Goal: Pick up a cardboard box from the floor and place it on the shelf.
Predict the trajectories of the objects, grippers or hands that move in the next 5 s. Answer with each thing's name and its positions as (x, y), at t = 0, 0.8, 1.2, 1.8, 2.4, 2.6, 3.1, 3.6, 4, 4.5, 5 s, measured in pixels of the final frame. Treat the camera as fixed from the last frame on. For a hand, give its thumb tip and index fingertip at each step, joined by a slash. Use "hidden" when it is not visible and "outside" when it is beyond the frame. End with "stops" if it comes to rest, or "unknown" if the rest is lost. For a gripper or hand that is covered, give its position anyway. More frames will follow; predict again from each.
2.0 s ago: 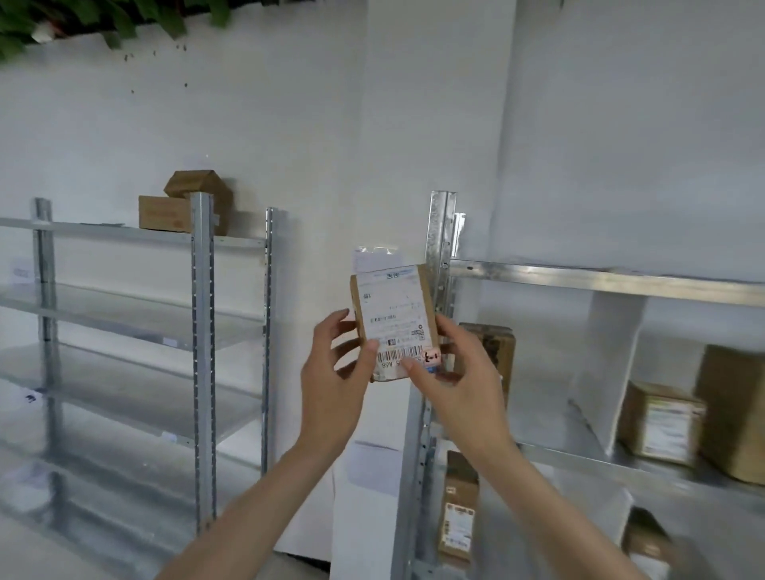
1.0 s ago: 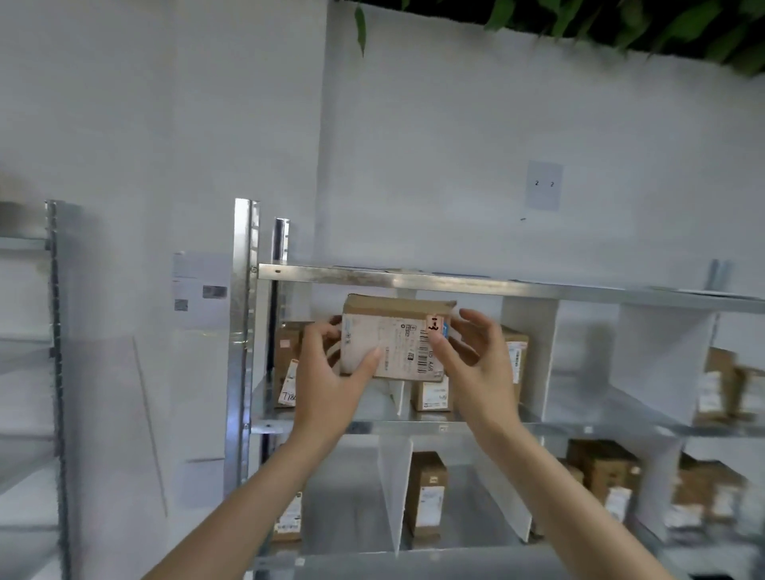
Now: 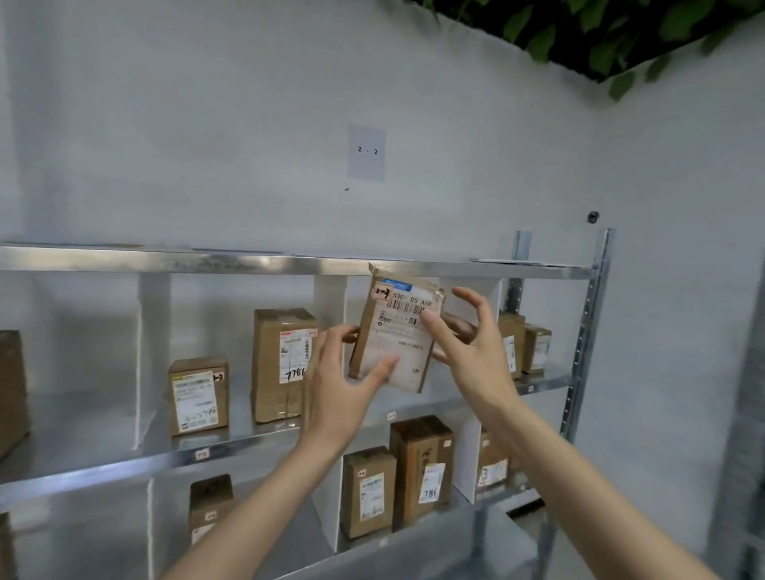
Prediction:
small cardboard box with blue-marked label: (397, 331) (400, 316) (390, 335) (385, 377) (382, 379) (380, 377) (375, 369) (375, 369) (374, 371) (374, 371) hidden
left hand: (395, 354)/(362, 329) (396, 339)/(381, 298) (388, 360)/(381, 324) (384, 401)/(377, 367) (383, 403)/(373, 370) (381, 399)/(374, 368) (371, 393)/(370, 361) (370, 392)/(369, 360) (376, 388)/(373, 355) (229, 396)/(205, 360) outside
right hand: (427, 316)/(449, 287) (413, 336)/(420, 297) (399, 355)/(403, 323) (393, 401)/(394, 367) (392, 405)/(391, 373) (389, 409)/(388, 372) (383, 389)/(384, 360) (384, 391)/(386, 359) (395, 386)/(395, 355) (252, 382)/(251, 344) outside

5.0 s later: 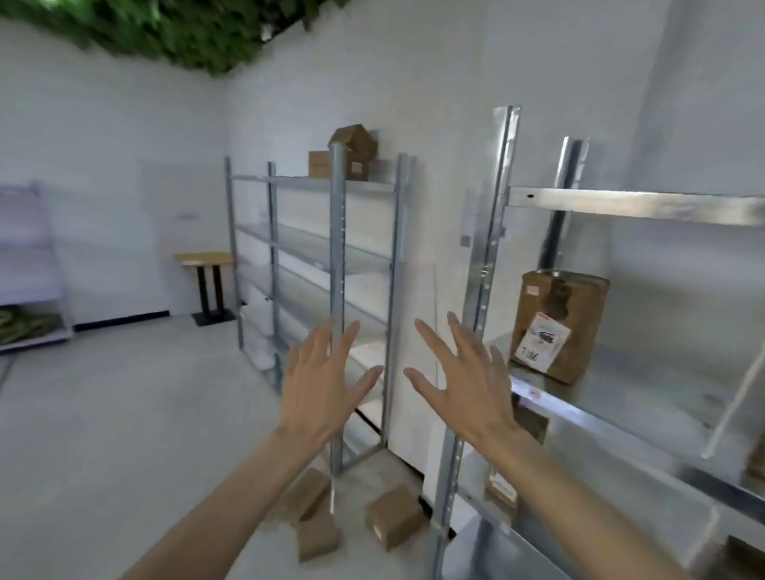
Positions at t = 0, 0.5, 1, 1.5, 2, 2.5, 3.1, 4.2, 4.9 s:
cardboard box marked 3321: hidden (247, 497) (247, 497) (247, 497) (247, 497) (248, 498) (247, 434) (262, 227) (291, 205)
left hand: (378, 363)/(353, 321) (276, 352)/(261, 336) (242, 336)/(231, 327) (224, 355)/(215, 352) (231, 433)/(225, 427) (241, 475)/(235, 466) (238, 425)/(235, 411) (235, 234)/(236, 220) (269, 226)/(253, 200)
right hand: (410, 364)/(423, 317) (295, 352)/(305, 331) (258, 335)/(266, 322) (243, 357)/(250, 349) (248, 428)/(255, 429) (245, 474)/(253, 461) (239, 423)/(246, 409) (263, 245)/(268, 221) (280, 221)/(303, 189)

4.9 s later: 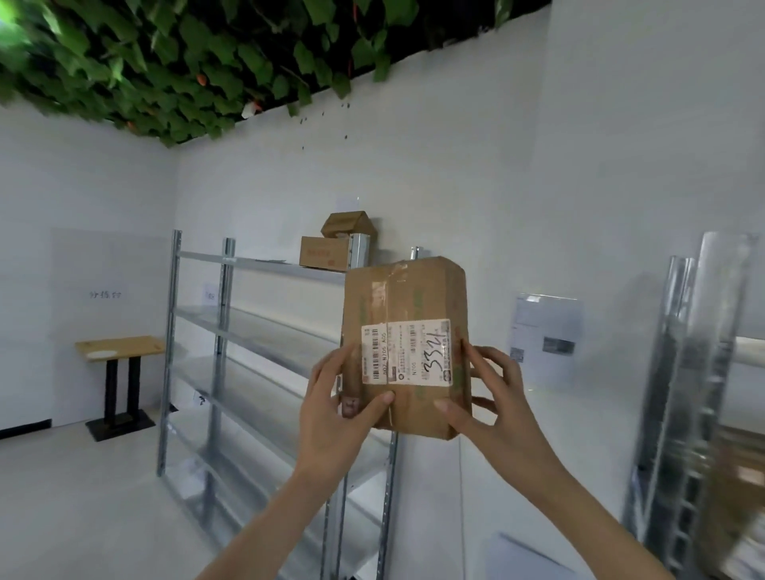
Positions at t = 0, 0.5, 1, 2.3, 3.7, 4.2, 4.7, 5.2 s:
cardboard box marked 3321: (405, 348) (552, 380) outside hidden hidden hidden hidden outside
left hand: (390, 398)/(356, 348) (528, 477)/(455, 351) unknown
right hand: (442, 404)/(463, 338) (651, 471)/(681, 380) unknown

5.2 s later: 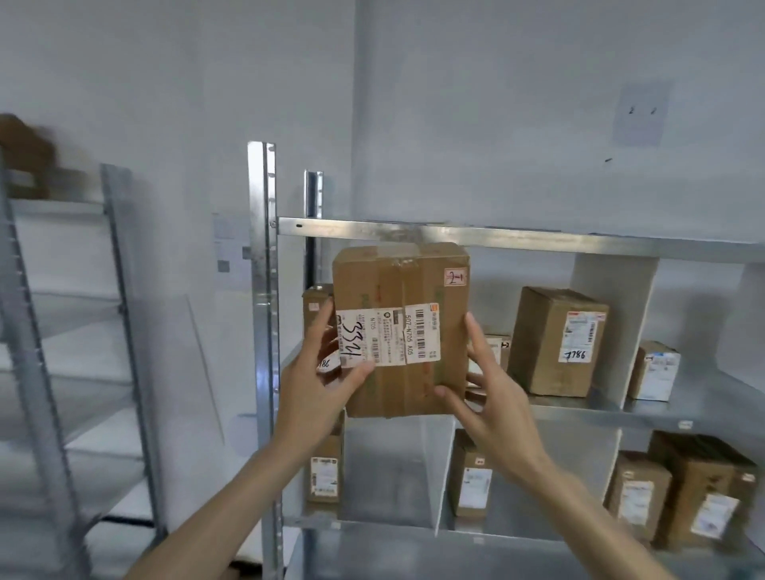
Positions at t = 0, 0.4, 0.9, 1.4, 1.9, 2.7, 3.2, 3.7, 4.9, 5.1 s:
cardboard box marked 3321: (402, 330) (369, 383) (375, 462) (385, 481) (390, 485) (392, 475) (392, 464) stops
left hand: (374, 369)/(330, 301) (338, 435)/(301, 370) (341, 504)/(321, 450) (357, 521)/(341, 472) (364, 521)/(357, 479) (370, 518)/(370, 482) (372, 503)/(372, 473) (368, 506)/(367, 476) (57, 517)/(53, 494) (32, 531)/(25, 509)
right hand: (436, 395)/(471, 318) (375, 433)/(400, 381) (375, 507)/(387, 464) (385, 520)/(396, 485) (394, 523)/(401, 489) (394, 522)/(396, 491) (399, 508)/(398, 478) (398, 513)/(401, 481) (98, 514)/(107, 479) (77, 521)/(90, 490)

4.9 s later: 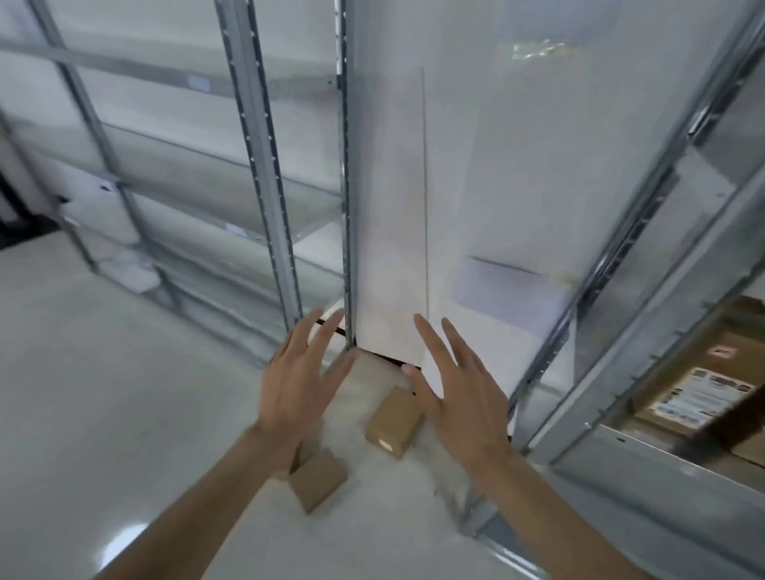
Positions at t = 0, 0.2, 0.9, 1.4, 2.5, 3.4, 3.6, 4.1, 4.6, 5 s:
flat cardboard box marked 1-3: (317, 480) (317, 480) (317, 480) (314, 480) (257, 244) outside hidden hidden hidden hidden
left hand: (356, 349)/(339, 312) (305, 342)/(293, 312) (291, 474)/(277, 460) (306, 492)/(288, 474) (238, 285)/(202, 251) unknown
right hand: (412, 365)/(423, 316) (354, 348)/(362, 313) (323, 459)/(327, 440) (319, 475)/(327, 450) (282, 272)/(297, 232) outside unknown

